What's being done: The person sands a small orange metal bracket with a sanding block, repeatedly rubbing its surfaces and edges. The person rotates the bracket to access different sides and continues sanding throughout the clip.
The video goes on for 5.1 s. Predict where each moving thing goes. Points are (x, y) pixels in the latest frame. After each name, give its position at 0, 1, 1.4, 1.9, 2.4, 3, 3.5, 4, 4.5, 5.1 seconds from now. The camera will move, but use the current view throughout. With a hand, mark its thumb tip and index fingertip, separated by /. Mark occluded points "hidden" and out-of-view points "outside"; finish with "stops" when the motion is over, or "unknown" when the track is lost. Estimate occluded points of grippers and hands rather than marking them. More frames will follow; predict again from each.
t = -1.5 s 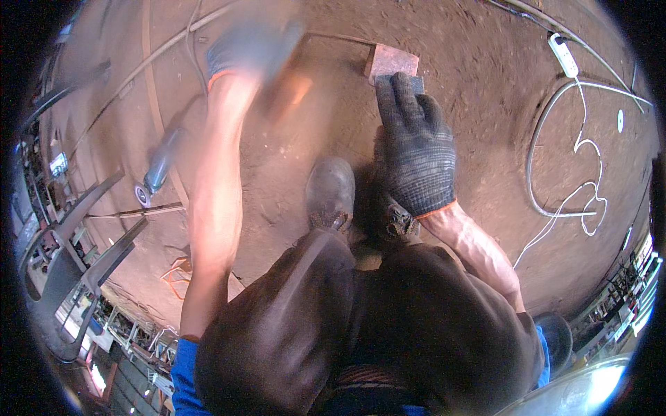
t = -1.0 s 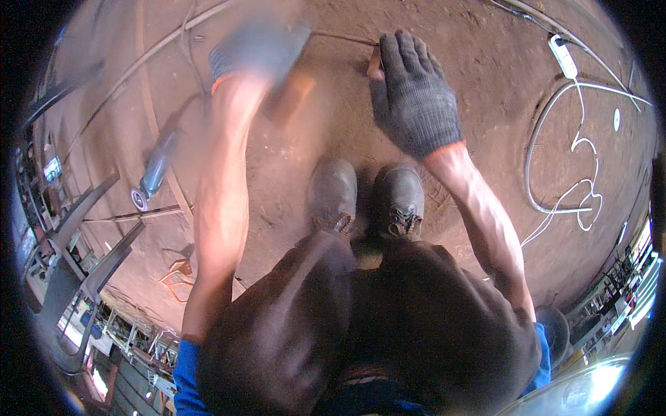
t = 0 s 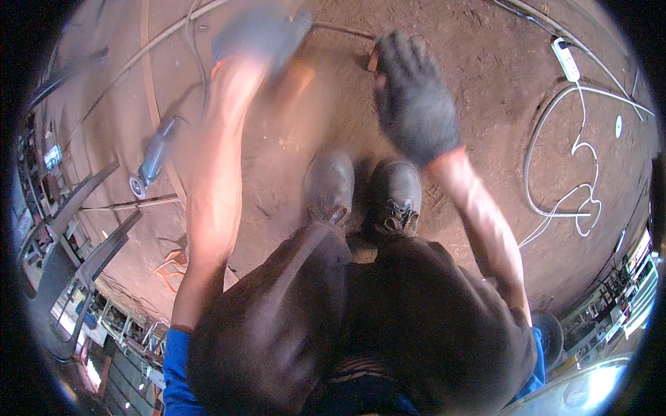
orange metal bracket: (329, 28) (339, 33) (336, 29) (333, 26) (331, 26) (339, 27) (330, 27) (339, 26) (332, 26) (366, 49)
left hand: (295, 19)/(268, 23) (300, 32)/(282, 27) (300, 18)/(278, 25) (305, 18)/(275, 23) (299, 21)/(273, 26) (301, 25)/(280, 24) (306, 27)/(280, 28) (301, 25)/(285, 23) (300, 26)/(275, 28) (355, 54)/(334, 25)
right hand: (384, 77)/(387, 40) (410, 100)/(412, 62) (403, 96)/(402, 63) (398, 92)/(393, 58) (389, 103)/(378, 67) (392, 85)/(381, 50) (401, 83)/(393, 53) (410, 98)/(399, 65) (399, 182)/(376, 155) (461, 166)/(442, 149)

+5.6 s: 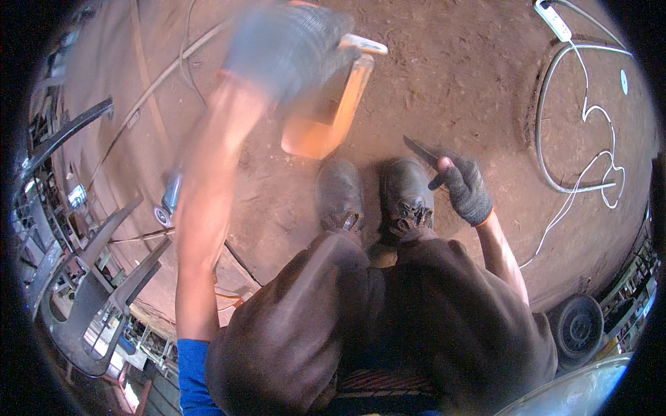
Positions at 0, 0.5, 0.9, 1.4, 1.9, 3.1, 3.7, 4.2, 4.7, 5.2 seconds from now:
orange metal bracket: (359, 69) (343, 71) (349, 67) (357, 63) (364, 67) (363, 56) (359, 61) (350, 47) (355, 65) (338, 106)
dark sanding block: (424, 153) (345, 119) (317, 95) (327, 85) (338, 97) (340, 81) (335, 91) (339, 75) (331, 102) (341, 73)
left hand: (327, 52)/(317, 32) (283, 129)/(269, 125) (290, 137)/(285, 136) (294, 136)/(288, 133) (309, 146)/(296, 136) (297, 134)/(288, 123) (294, 133)/(290, 126) (294, 135)/(286, 125) (292, 134)/(287, 128) (298, 133)/(294, 118)
right hand: (429, 159)/(410, 151) (367, 168)/(346, 124) (340, 124)/(312, 97) (342, 126)/(313, 102) (358, 138)/(328, 111) (365, 125)/(317, 107) (373, 112)/(326, 90) (382, 103)/(328, 82) (367, 123)/(323, 104) (371, 108)/(325, 90)

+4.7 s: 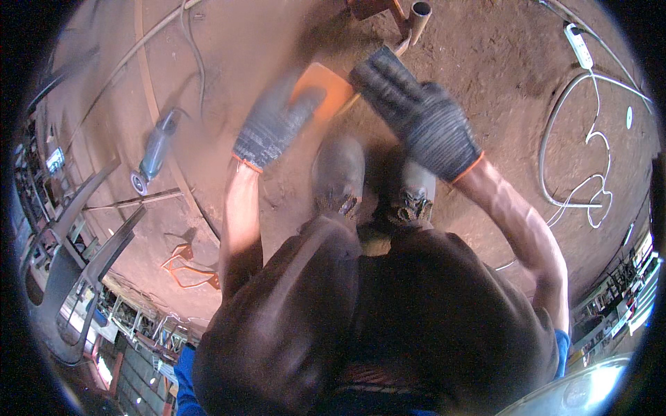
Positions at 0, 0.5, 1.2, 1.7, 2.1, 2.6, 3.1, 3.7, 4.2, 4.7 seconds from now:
orange metal bracket: (404, 44) (374, 80) (405, 46) (405, 50) (405, 44) (405, 44) (393, 12) (392, 24) (381, 51) (404, 52)
dark sanding block: (373, 73) (391, 47) (379, 69) (363, 99) (317, 155) (402, 71) (431, 94) (495, 92) (501, 101) (453, 66)
left hand: (319, 97)/(311, 90) (327, 96)/(322, 81) (327, 96)/(322, 83) (308, 85)/(306, 84) (247, 63)/(262, 81) (374, 72)/(356, 58) (435, 19)/(399, 13) (354, 42)/(328, 28) (329, 43)/(303, 28) (374, 80)/(369, 18)
right hand: (403, 104)/(364, 73) (411, 91)/(370, 60) (413, 97)/(368, 64) (376, 139)/(344, 104) (348, 181)/(310, 161) (423, 114)/(393, 71) (443, 130)/(431, 86) (485, 122)/(496, 88) (491, 128)/(510, 93) (456, 106)/(460, 55)

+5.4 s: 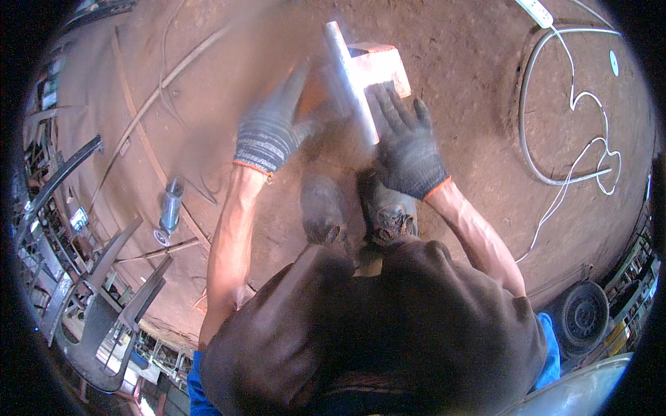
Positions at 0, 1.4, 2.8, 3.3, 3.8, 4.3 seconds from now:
dark sanding block: (379, 100) (397, 59) (391, 82) (378, 107) (375, 84) (369, 82)
right hand: (376, 144)/(361, 90) (373, 102)/(373, 53) (365, 138)/(384, 74) (371, 151)/(380, 93) (359, 127)/(361, 74) (373, 121)/(366, 66)

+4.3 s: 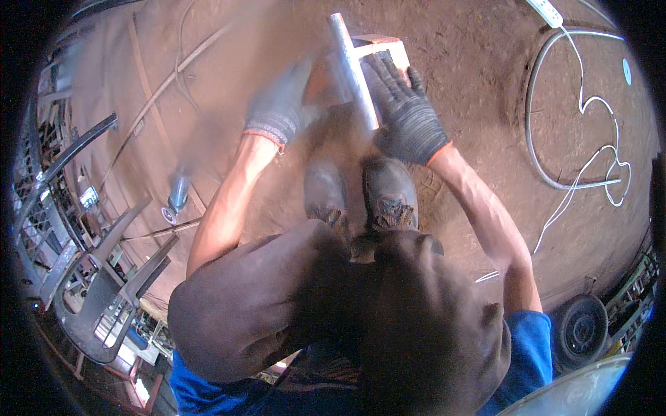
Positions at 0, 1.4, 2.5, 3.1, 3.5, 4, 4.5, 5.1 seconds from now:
orange metal bracket: (352, 73) (355, 74) (352, 78) (361, 78) (339, 114) (339, 117) (343, 117) (335, 119)
dark sanding block: (377, 73) (389, 68) (400, 77) (440, 72) (398, 101) (387, 62) (399, 105) (385, 86)
left hand: (322, 113)/(302, 56) (317, 115)/(296, 59) (328, 114)/(311, 65) (362, 84)/(330, 71) (341, 130)/(330, 103) (344, 134)/(331, 108) (340, 133)/(327, 112) (346, 133)/(334, 111)
right hand: (380, 111)/(374, 57) (386, 103)/(382, 49) (380, 110)/(399, 58) (436, 117)/(432, 70) (389, 147)/(379, 95) (363, 117)/(371, 68) (371, 131)/(375, 88) (369, 121)/(373, 76)

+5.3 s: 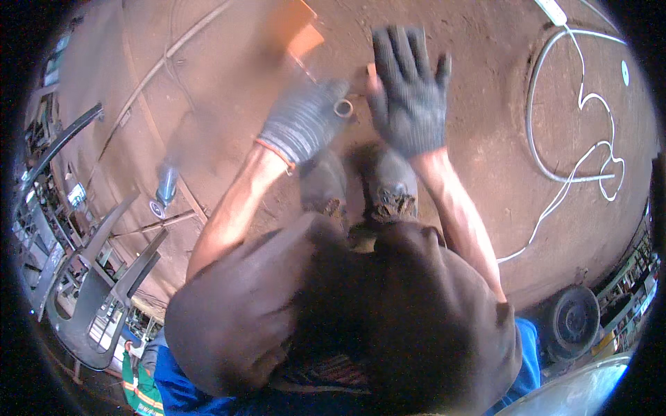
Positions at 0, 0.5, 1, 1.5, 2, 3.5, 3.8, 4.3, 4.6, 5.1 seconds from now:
orange metal bracket: (342, 101) (349, 101) (340, 99) (338, 102) (343, 100) (340, 103) (339, 103) (341, 100) (344, 100) (356, 96)
dark sanding block: (400, 44) (414, 92) (413, 38) (411, 73) (455, 99) (408, 85) (414, 83) (478, 38) (402, 79) (420, 59)
left hand: (355, 117)/(342, 92) (344, 118)/(335, 90) (350, 117)/(338, 91) (344, 115)/(336, 89) (347, 122)/(337, 91) (344, 119)/(332, 96) (343, 119)/(332, 96) (340, 117)/(333, 88) (345, 117)/(336, 89) (345, 117)/(333, 92)
right hand: (377, 91)/(387, 47) (379, 115)/(389, 73) (381, 83)/(396, 41) (384, 112)/(406, 59) (520, 121)/(457, 75) (390, 99)/(408, 58) (394, 96)/(417, 55) (498, 36)/(475, 15) (378, 105)/(392, 62) (375, 95)/(382, 50)

